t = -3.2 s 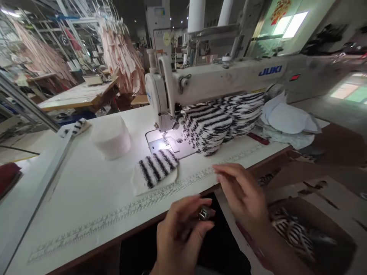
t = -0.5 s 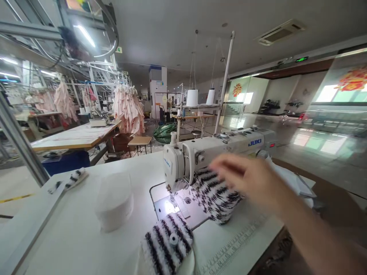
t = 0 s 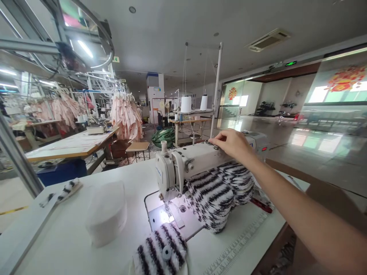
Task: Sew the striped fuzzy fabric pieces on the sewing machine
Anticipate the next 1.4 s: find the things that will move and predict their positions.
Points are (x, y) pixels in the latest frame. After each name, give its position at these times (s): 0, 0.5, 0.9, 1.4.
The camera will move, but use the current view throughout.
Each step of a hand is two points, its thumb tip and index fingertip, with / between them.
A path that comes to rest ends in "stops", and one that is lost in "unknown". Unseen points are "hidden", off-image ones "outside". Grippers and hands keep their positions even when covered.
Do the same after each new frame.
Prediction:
bobbin wound with white thread: hidden (190, 254) outside outside
right hand: (209, 140)/(216, 144) (188, 261)/(178, 243) outside (184, 269)/(162, 252)

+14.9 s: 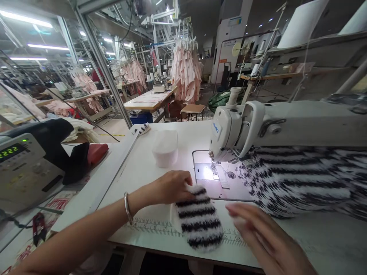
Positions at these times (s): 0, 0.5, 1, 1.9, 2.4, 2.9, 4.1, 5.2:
striped fuzzy fabric piece with white backing: (198, 218) (211, 214) (217, 208) (209, 213) (209, 198) (211, 190) (210, 187) (210, 177)
left hand: (195, 199)/(190, 187) (212, 209)/(206, 188) (213, 189)/(206, 189) (218, 187)/(209, 187) (216, 179)/(215, 173) (210, 183)/(221, 177) (205, 193)/(206, 197) (209, 188)/(215, 190)
right hand: (233, 217)/(223, 200) (215, 192)/(221, 207) (225, 198)/(227, 195) (221, 213)/(226, 193) (219, 197)/(218, 184) (220, 189)/(217, 179) (235, 202)/(221, 198) (231, 213)/(212, 194)

